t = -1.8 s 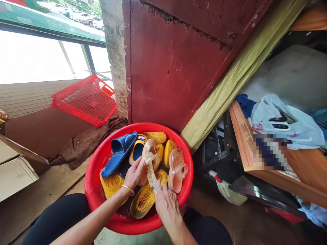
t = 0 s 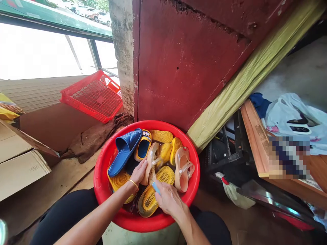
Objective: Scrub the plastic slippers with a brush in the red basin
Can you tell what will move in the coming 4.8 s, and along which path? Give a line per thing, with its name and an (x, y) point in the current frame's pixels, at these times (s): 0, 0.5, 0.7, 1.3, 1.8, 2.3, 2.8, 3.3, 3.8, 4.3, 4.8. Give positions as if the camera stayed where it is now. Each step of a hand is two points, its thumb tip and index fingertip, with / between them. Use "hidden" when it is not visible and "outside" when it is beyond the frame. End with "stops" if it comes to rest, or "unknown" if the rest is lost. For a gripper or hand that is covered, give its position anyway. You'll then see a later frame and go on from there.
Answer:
beige flip-flop with brown tread: (150, 162) (152, 161) (152, 160) (152, 159) (157, 160) (154, 164) (162, 160) (163, 165) (161, 164) stops
scrub brush with blue handle: (154, 179) (154, 177) (155, 167) (163, 186) (162, 166) (166, 156) (161, 157) (161, 159) (167, 159) (167, 161) (165, 166)
right hand: (157, 193)/(154, 183) (155, 191)/(153, 186) (155, 177)/(154, 173) (175, 202)/(169, 203) (173, 184)/(167, 171) (169, 172)/(166, 163) (173, 175)/(170, 164) (170, 180)/(166, 168) (172, 178)/(170, 168) (173, 179)/(170, 170) (171, 183)/(167, 174)

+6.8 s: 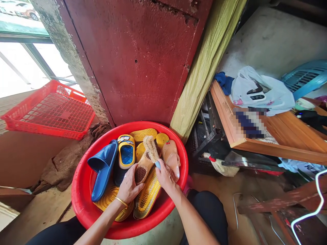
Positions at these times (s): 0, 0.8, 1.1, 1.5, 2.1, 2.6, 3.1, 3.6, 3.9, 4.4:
scrub brush with blue handle: (153, 153) (152, 162) (163, 153) (158, 158) stops
left hand: (141, 183)/(138, 165) (140, 179)/(135, 162) (139, 181)/(135, 162) (140, 181)/(143, 165) (141, 184)/(146, 167) (140, 183)/(147, 167) (140, 184)/(147, 168) (140, 184)/(147, 168) (141, 183)/(147, 167) (140, 183)/(142, 163)
right hand: (158, 169)/(158, 160) (165, 176)/(161, 168) (170, 170)/(167, 161) (167, 173)/(165, 163) (164, 178)/(161, 167) (163, 175)/(160, 165) stops

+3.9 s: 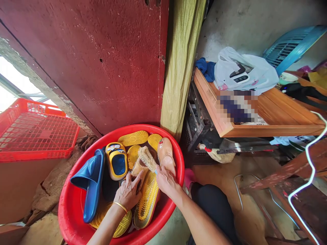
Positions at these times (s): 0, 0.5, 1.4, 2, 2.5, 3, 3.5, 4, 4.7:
scrub brush with blue handle: (150, 162) (150, 162) (152, 159) (154, 157) (154, 158) (154, 157) (153, 157) (154, 155) (141, 171)
left hand: (137, 190)/(142, 172) (136, 190)/(136, 169) (135, 191)/(139, 171) (134, 191)/(133, 172) (133, 193)/(133, 173) (132, 193)/(132, 173) (131, 193)/(131, 172) stops

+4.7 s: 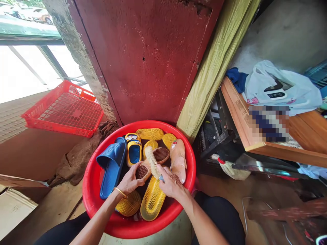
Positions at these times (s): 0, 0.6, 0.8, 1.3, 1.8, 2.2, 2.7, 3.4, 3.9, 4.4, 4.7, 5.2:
scrub brush with blue handle: (154, 165) (151, 171) (156, 172) (154, 167) (170, 158) (173, 159) (149, 174) (161, 162) (154, 171) (159, 168) (155, 174) (166, 174)
left hand: (142, 181)/(143, 163) (140, 181)/(143, 165) (140, 179)/(144, 166) (143, 182)/(145, 167) (140, 174)/(138, 159) (141, 177)/(137, 158) (144, 173)/(136, 164) (146, 173)/(141, 163) (148, 175)/(143, 163) (148, 176)/(142, 164) (148, 177)/(143, 166) (149, 178)/(145, 167)
right hand: (162, 182)/(157, 165) (165, 186)/(156, 174) (171, 184)/(161, 172) (165, 179)/(158, 169) (173, 169)/(175, 154) (175, 171)/(176, 154) (161, 187)/(151, 169) (169, 178)/(159, 164) (168, 189)/(156, 171) (170, 185)/(160, 168) (170, 192)/(159, 174) (174, 190)/(164, 173)

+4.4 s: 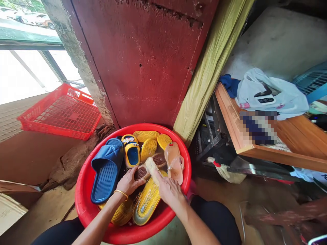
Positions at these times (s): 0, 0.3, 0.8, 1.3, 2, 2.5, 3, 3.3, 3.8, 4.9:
beige flip-flop with brown tread: (150, 166) (151, 165) (151, 167) (150, 165) (138, 159) (149, 171) (151, 172) (151, 171) (148, 171) (144, 176)
scrub brush with blue handle: (154, 171) (150, 177) (162, 177) (165, 172) (171, 158) (167, 162) (166, 163) (173, 158) (170, 158) (172, 159)
left hand: (144, 180)/(139, 167) (144, 181)/(139, 169) (145, 181)/(141, 170) (145, 178)/(140, 169) (124, 160)/(126, 164) (139, 171)/(147, 181) (139, 175)/(140, 183) (144, 178)/(142, 173) (140, 179)/(140, 172) (135, 176)/(138, 174)
right hand: (165, 189)/(156, 171) (165, 196)/(155, 177) (169, 193)/(160, 176) (175, 187)/(167, 170) (174, 173)/(176, 156) (170, 173)/(172, 158) (169, 177)/(171, 161) (173, 168)/(178, 155) (167, 171)/(171, 157) (172, 167)/(174, 155)

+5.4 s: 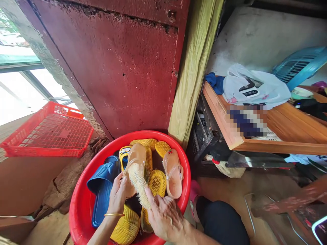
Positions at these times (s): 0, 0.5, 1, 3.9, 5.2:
beige flip-flop with brown tread: (135, 167) (143, 172) (144, 178) (144, 182) (138, 182)
scrub brush with blue handle: (141, 186) (149, 173) (147, 176) (159, 167) (157, 167)
left hand: (127, 176)/(126, 172) (139, 188)/(137, 178) (138, 188)/(138, 180) (135, 192)/(138, 181) (133, 185)/(135, 182)
right hand: (153, 212)/(146, 189) (152, 190)/(148, 176) (152, 196)/(147, 178) (158, 180)/(160, 166) (158, 182)/(159, 167)

